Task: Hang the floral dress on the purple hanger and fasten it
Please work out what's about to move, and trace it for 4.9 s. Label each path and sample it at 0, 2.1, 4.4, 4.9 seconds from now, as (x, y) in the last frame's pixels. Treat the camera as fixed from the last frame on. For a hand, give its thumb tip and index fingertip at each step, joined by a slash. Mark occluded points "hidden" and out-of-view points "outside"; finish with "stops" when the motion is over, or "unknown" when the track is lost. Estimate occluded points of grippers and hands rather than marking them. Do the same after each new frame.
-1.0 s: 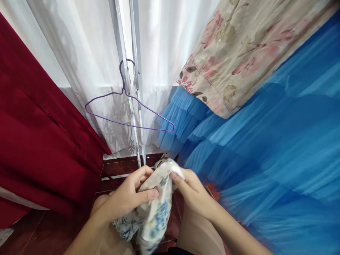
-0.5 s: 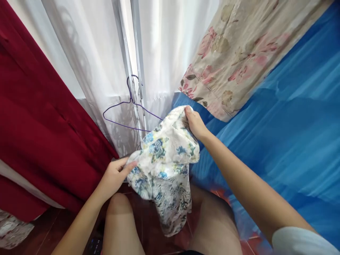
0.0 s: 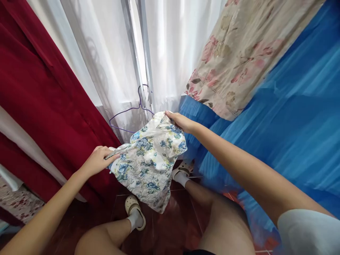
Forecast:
white dress with blue flowers: (150, 161) (156, 153) (150, 153) (151, 154)
left hand: (119, 157)/(114, 161) (115, 126)/(118, 128) (140, 181)/(141, 174) (136, 184)/(136, 179)
right hand: (165, 112)/(163, 121) (194, 123)/(187, 127) (175, 134)/(169, 108) (161, 171)/(163, 171)

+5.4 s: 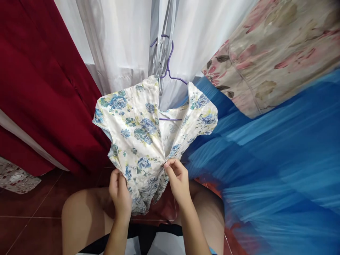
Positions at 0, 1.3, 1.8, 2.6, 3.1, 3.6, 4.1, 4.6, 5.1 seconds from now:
white dress with blue flowers: (150, 142) (155, 135) (163, 133) (160, 128) (178, 141) (208, 180) (161, 201) (183, 199) (191, 200)
left hand: (123, 173)/(122, 165) (157, 169)/(159, 171) (157, 126)/(163, 114) (99, 79)/(103, 80) (145, 128)/(146, 132) (196, 171)/(200, 176) (180, 155)/(184, 158) (171, 173)/(179, 180) (168, 185)/(166, 185)
right hand: (165, 164)/(165, 168) (167, 98)/(169, 109) (174, 107)/(173, 112) (167, 130)/(168, 132) (184, 153)/(185, 157) unknown

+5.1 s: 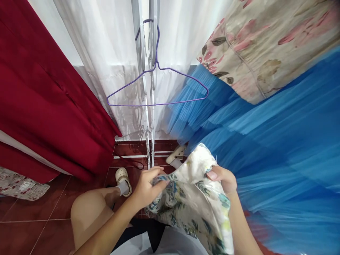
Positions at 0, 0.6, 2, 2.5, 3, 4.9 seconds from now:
white dress with blue flowers: (194, 198) (164, 176) (163, 137) (165, 133) (155, 134) hidden
right hand: (201, 174)/(189, 167) (186, 158)/(194, 161) (200, 94)/(199, 93) unknown

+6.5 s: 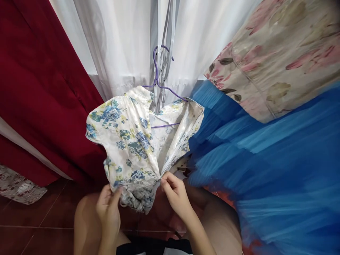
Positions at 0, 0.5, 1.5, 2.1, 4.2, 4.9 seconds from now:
white dress with blue flowers: (141, 150) (151, 140) (147, 139) (146, 126) (176, 224) (175, 173)
left hand: (122, 187)/(115, 184) (161, 187)/(160, 185) (159, 190)/(157, 194) (140, 151)/(147, 148) (179, 202)/(184, 196) (148, 180)/(145, 179)
right hand: (162, 180)/(165, 189) (165, 189)/(167, 198) (171, 96)/(170, 102) (177, 109)/(175, 112) unknown

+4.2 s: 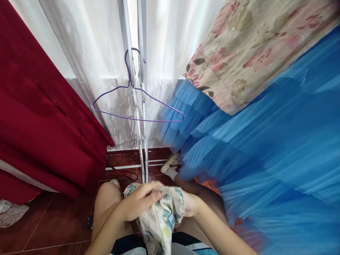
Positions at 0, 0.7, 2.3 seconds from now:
white dress with blue flowers: (159, 216) (156, 168) (142, 138)
left hand: (161, 195)/(167, 189) (130, 179)/(129, 179) (106, 89)/(105, 94)

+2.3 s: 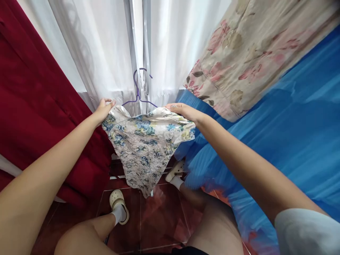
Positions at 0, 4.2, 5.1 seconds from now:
white dress with blue flowers: (148, 145) (137, 154) (150, 147)
left hand: (115, 101)/(113, 105) (125, 182)/(121, 175) (155, 196)/(151, 189)
right hand: (165, 110)/(162, 111) (153, 183)/(156, 191) (155, 191)/(156, 198)

